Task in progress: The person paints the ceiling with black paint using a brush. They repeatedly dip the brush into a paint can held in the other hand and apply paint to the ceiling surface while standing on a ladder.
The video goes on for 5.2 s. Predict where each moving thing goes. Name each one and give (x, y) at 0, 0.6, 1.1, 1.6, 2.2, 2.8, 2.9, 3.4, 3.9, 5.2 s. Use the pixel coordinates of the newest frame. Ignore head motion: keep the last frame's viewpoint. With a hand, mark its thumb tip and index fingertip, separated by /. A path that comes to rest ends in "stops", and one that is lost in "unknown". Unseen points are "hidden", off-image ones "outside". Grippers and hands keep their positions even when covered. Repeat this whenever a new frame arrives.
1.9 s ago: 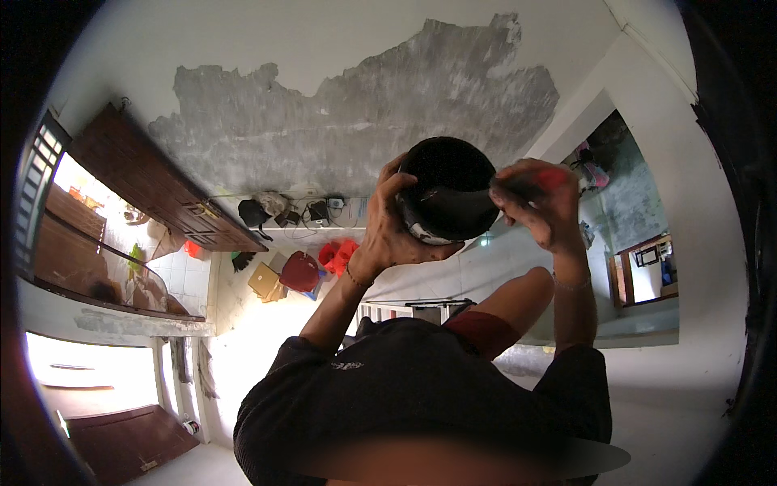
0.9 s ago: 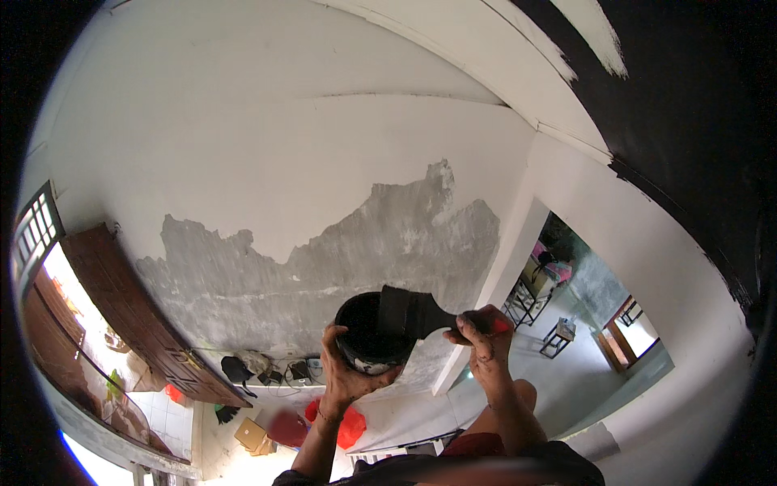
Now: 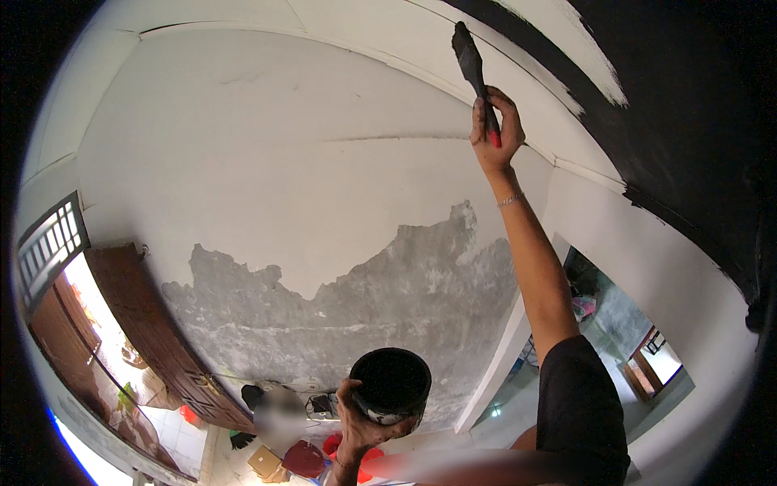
black paint can: (390, 385) (380, 399) (369, 402) (370, 409) (372, 408) (375, 408) (376, 408) (387, 410) (393, 408) (419, 407)
paintbrush with red-tipped handle: (477, 80) (568, 141) (427, 52) (567, 144) (496, 75) (488, 76) (437, 65) (569, 143) (500, 86) (583, 143)
left hand: (410, 419)/(357, 381) (403, 433)/(346, 398) (397, 438)/(335, 403) (394, 446)/(335, 408) (400, 445)/(339, 405) (401, 444)/(341, 407) (401, 444)/(342, 407) (408, 446)/(351, 407) (414, 445)/(358, 405) (435, 443)/(386, 401)
right hand: (477, 102)/(491, 95) (549, 143)/(562, 146) (420, 78)/(432, 65) (547, 151)/(560, 146) (485, 112)/(487, 91) (466, 91)/(471, 76) (436, 92)/(433, 72) (549, 158)/(556, 142) (492, 118)/(490, 97) (579, 162)/(576, 147)

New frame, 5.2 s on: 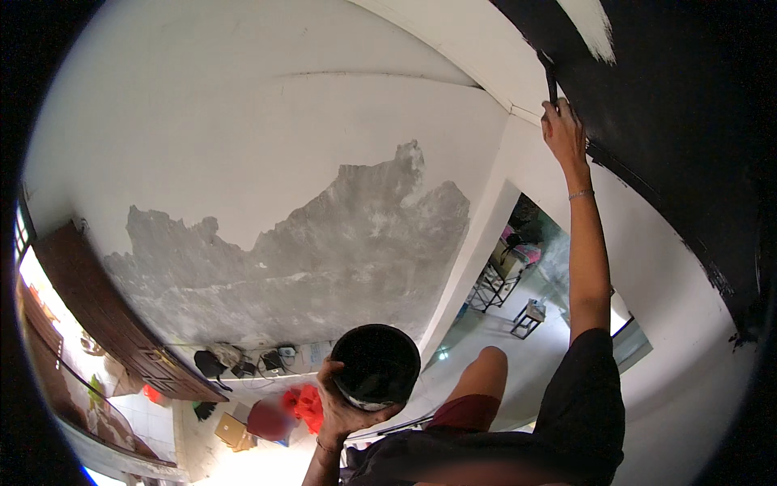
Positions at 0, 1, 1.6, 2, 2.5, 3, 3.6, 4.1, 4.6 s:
paintbrush with red-tipped handle: (552, 92) (544, 91) (515, 43) (553, 98) outside (525, 63) (557, 113) outside (502, 36)
right hand: (546, 111)/(544, 95) (544, 118)/(543, 103) (517, 75)/(513, 60) (535, 116)/(540, 108) (427, 17)/(432, 11) (508, 85)/(512, 82) (525, 119)/(535, 117) (420, 21)/(434, 15) (489, 63)/(494, 53)

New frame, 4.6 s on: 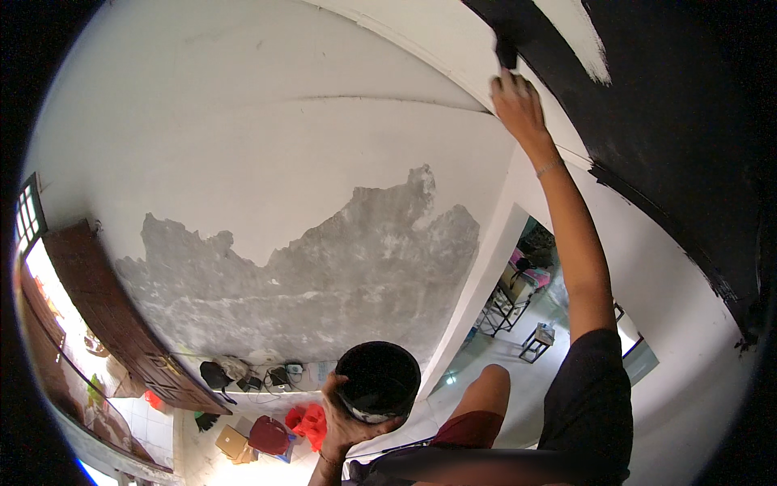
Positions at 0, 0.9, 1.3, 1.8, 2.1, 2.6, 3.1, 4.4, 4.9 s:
black paint can: (378, 382) (383, 378) (377, 383) (392, 367) (401, 360) (387, 357) (379, 362) (362, 363) (356, 364)
paintbrush with red-tipped handle: (507, 63) (519, 67) (583, 162) (479, 304) (438, 340) (424, 325) (394, 351) (429, 325) (414, 316)
left hand: (399, 418)/(342, 378) (404, 415)/(348, 373) (397, 422)/(342, 380) (408, 404)/(366, 361) (416, 395)/(376, 354) (405, 392)/(362, 355) (400, 399)/(352, 360) (389, 399)/(332, 360) (380, 392)/(324, 359)
right hand: (496, 89)/(500, 80) (514, 83)/(511, 62) (574, 176)/(580, 166) (517, 293)/(513, 294) (438, 327)/(447, 325) (425, 315)/(426, 311) (405, 352)/(398, 340) (448, 300)/(449, 300) (451, 310)/(452, 314)

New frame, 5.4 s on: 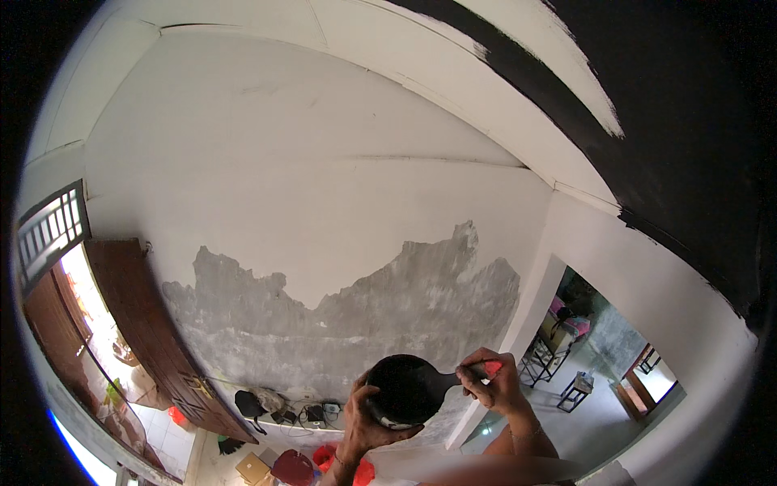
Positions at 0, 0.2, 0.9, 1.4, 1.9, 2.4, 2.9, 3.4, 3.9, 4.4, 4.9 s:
black paint can: (404, 390) (399, 388) (378, 401) (369, 403) (351, 409) (357, 413) (348, 418) (345, 416) (339, 419) stops
paintbrush with red-tipped handle: (449, 380) (450, 369) (498, 82) (581, 149) (434, 46) (581, 164) (441, 54) (586, 169) (391, 33) (504, 82) (507, 85)
left hand: (418, 423)/(375, 385) (416, 419)/(369, 382) (400, 432)/(344, 397) (391, 436)/(336, 401) (377, 444)/(317, 409) (381, 449)/(323, 414) (375, 452)/(312, 420) (371, 452)/(309, 416) (367, 452)/(303, 422) stops
right hand: (459, 370)/(464, 366) (475, 353)/(476, 358) (495, 118)/(515, 109) (554, 157)/(571, 155) (416, 57)/(426, 44) (569, 163)/(578, 153) (424, 74)/(428, 50) (567, 168)/(576, 157) (395, 65)/(388, 39) (482, 85)/(494, 70) (496, 105)/(499, 83)

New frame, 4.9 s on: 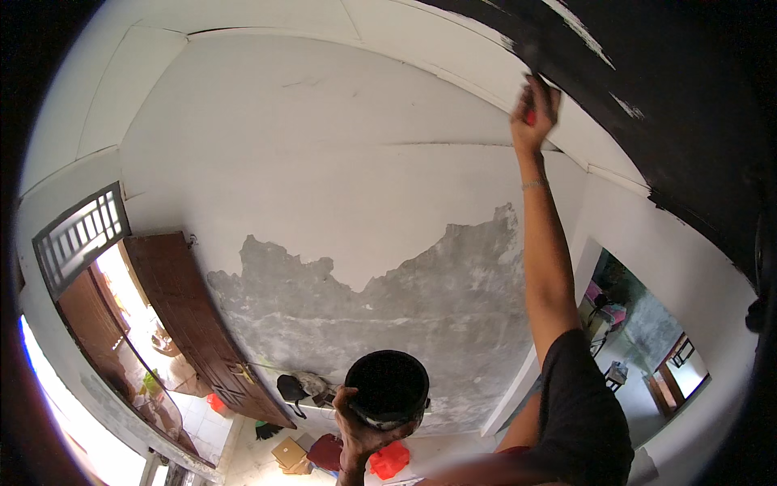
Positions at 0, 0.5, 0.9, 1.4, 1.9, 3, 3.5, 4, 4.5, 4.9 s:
black paint can: (387, 389) (383, 392) (392, 391) (406, 393) (414, 398) (421, 399) (416, 397) (418, 393) (415, 394) (395, 400)
paintbrush with red-tipped handle: (534, 73) (430, 25) (588, 115) (585, 105) (581, 107) (620, 126) (570, 91) (589, 56) (627, 148) (468, 39)
left hand: (411, 423)/(353, 390) (409, 425)/(350, 394) (413, 426)/(359, 390) (425, 430)/(374, 392) (432, 435)/(381, 395) (438, 435)/(389, 394) (434, 432)/(383, 394) (434, 430)/(384, 390) (431, 432)/(381, 390) (417, 435)/(360, 399)
right hand: (526, 92)/(527, 72) (418, 43)/(417, 23) (577, 126)/(582, 111) (576, 121)/(581, 110) (569, 126)/(571, 115) (604, 119)/(608, 116) (556, 95)/(562, 82) (578, 66)/(586, 55) (616, 150)/(611, 136) (464, 50)/(479, 35)

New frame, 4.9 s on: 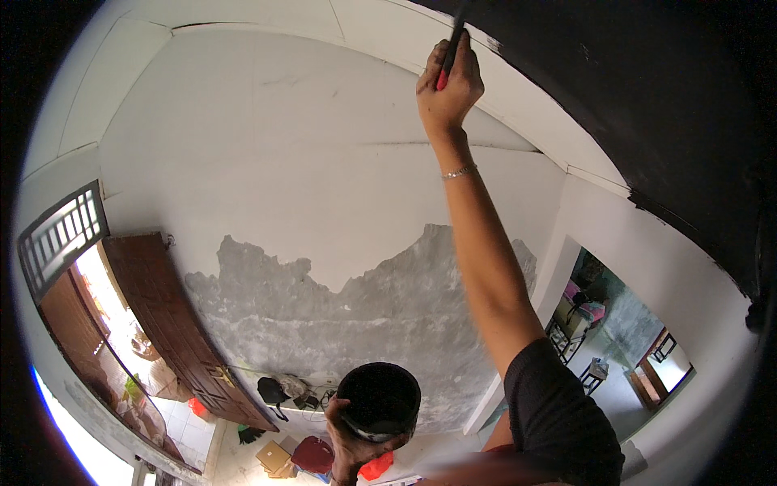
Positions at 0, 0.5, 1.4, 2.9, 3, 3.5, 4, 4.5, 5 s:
black paint can: (379, 401) (384, 398) (379, 397) (363, 413) (353, 416) (352, 412) (383, 406) (440, 411) (456, 407)
paintbrush with red-tipped handle: (455, 39) (622, 163) (612, 166) (433, 9) outside (574, 120) (494, 313) (474, 404) (468, 397)
left hand: (403, 436)/(344, 401) (403, 433)/(349, 396) (401, 432)/(343, 397) (397, 443)/(330, 413) (390, 445)/(321, 420) (376, 444)/(317, 414) (404, 438)/(354, 410) (451, 441)/(420, 409) (468, 441)/(443, 405)
right hand: (450, 50)/(466, 35) (612, 172)/(618, 158) (591, 163)/(599, 151) (405, 7)/(425, 7) (348, 2)/outside (560, 106)/(564, 98) (525, 320)/(519, 330) (477, 412)/(481, 404) (463, 402)/(470, 395)

